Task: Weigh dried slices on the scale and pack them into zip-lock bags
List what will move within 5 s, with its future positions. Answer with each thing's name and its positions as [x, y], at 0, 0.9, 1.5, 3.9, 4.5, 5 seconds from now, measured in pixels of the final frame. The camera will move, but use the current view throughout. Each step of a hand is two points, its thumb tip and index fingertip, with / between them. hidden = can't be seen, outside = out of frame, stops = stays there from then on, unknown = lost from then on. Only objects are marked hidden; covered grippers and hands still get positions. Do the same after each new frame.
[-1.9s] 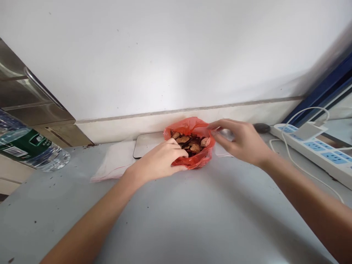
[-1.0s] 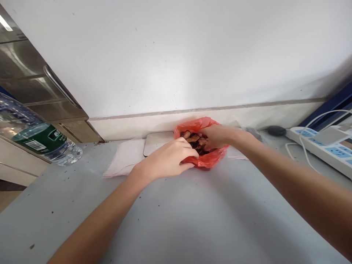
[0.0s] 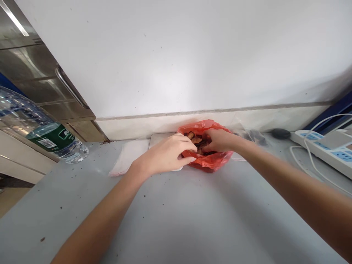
first handful of dried slices: [205, 142] [166, 133] [159, 143] [147, 148] stops
dark-edged dried slice: hidden hidden hidden [184, 135] [167, 140] [165, 148]
left hand: [191, 157]/[195, 162] [142, 149]/[144, 141] [139, 154]/[140, 144] [124, 157]/[123, 153] stops
right hand: [200, 151]/[204, 148] [164, 141]/[166, 140] [152, 152]/[161, 145] [185, 137]/[187, 142] [166, 145]/[164, 149] [169, 151]/[168, 151]

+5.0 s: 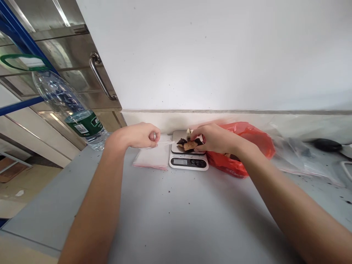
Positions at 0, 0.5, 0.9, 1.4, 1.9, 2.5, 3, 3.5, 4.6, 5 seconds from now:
first handful of dried slices: [185, 141] [185, 141] [185, 141] [185, 141] [185, 141] [186, 142] [193, 139] [191, 134] [192, 125] [168, 145]
clear zip-lock bag: [162, 140] [162, 140] [162, 139] [166, 135] [172, 130] [164, 145] [166, 146] [173, 136] [177, 135] [176, 131]
left hand: [150, 150]/[150, 145] [147, 149]/[149, 143] [153, 145]/[152, 142] [168, 128]/[163, 129] [174, 147]/[170, 121] [167, 154]/[166, 134] [176, 163]/[174, 136] [185, 150]/[177, 127] [196, 143]/[185, 124] [193, 135]/[184, 119]
right hand: [196, 149]/[194, 148] [199, 136]/[192, 136] [218, 140]/[211, 140] [174, 133]/[183, 147] [180, 113]/[184, 117] [181, 143]/[182, 143] [195, 144]/[185, 144] [191, 141]/[190, 140] [186, 132]/[183, 123] [187, 120]/[184, 104]

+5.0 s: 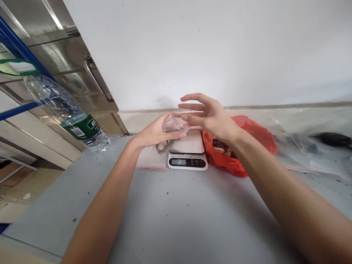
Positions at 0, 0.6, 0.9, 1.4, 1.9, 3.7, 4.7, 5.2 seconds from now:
first handful of dried slices: [162, 146] [185, 149] [194, 146] [191, 146] [184, 150] [260, 131] [290, 132] [290, 132]
clear zip-lock bag: [172, 131] [186, 135] [194, 132] [195, 134] [190, 139] [299, 118] [300, 141] [300, 141]
left hand: [190, 134]/[181, 118] [196, 121]/[194, 126] [192, 116]/[189, 117] [193, 118]/[187, 125] [192, 119]/[189, 130] [220, 116]/[221, 115] [225, 142]/[222, 144] [213, 133]/[212, 139]
right hand: [182, 119]/[179, 102] [190, 115]/[206, 119] [202, 112]/[210, 102] [205, 121]/[224, 126] [196, 134]/[209, 137] [292, 109]/[282, 113] [237, 150]/[233, 144] [219, 157]/[212, 142]

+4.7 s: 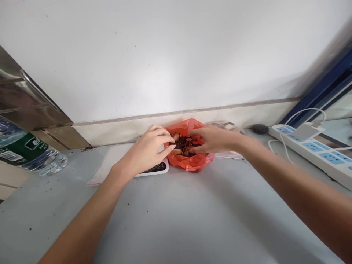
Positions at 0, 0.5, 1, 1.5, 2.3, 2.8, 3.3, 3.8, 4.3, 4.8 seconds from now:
second handful of dried slices: hidden hidden [177, 143] [182, 140] [160, 142] [145, 143] [146, 149] stops
left hand: [174, 146]/[175, 148] [163, 140]/[166, 145] [158, 138]/[163, 141] [157, 138]/[161, 142] [144, 138]/[148, 140] [121, 153]/[127, 145] [121, 154]/[128, 144] [125, 157]/[133, 145] [123, 156]/[132, 145] [114, 184]/[121, 170]
right hand: [190, 151]/[189, 145] [177, 160]/[173, 145] [183, 152]/[177, 148] [186, 149]/[177, 140] unknown

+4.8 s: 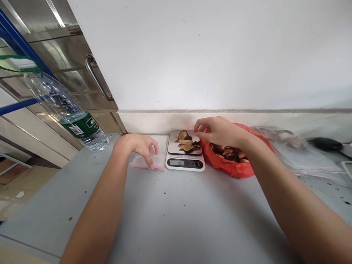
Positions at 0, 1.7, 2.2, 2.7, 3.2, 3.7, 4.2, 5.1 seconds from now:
second handful of dried slices: [187, 142] [187, 142] [187, 142] [187, 142] [185, 138] [188, 136] [177, 131] [184, 152]
clear zip-lock bag: [149, 155] [149, 138] [163, 139] [161, 133] [158, 140] [166, 144] [169, 140] [181, 137]
left hand: [154, 169]/[156, 157] [154, 138]/[156, 137] [171, 129]/[168, 123] [173, 148]/[172, 128] [168, 152]/[166, 138] [177, 157]/[175, 139] [183, 157]/[181, 145] [186, 121]/[183, 121]

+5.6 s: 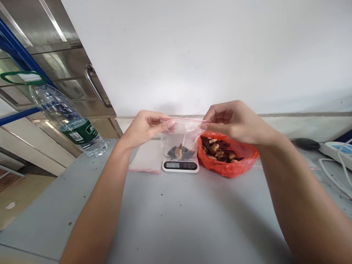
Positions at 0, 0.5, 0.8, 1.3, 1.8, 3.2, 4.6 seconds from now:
second handful of dried slices: [180, 153] [181, 151] [185, 146] [180, 149] [187, 157] [190, 158] [185, 150]
clear zip-lock bag: [181, 139] [182, 138] [185, 137] [183, 140] [185, 144] [187, 148] [184, 141]
left hand: [181, 122]/[177, 126] [184, 119]/[176, 123] [181, 121]/[174, 127] [179, 125]/[175, 130] [181, 125]/[179, 134] [185, 131]/[180, 142] [176, 123]/[176, 130]
right hand: [197, 128]/[208, 132] [199, 136]/[214, 136] [199, 133]/[212, 134] [194, 131]/[207, 131] [194, 131]/[205, 137] [187, 133]/[196, 140] [191, 133]/[206, 137]

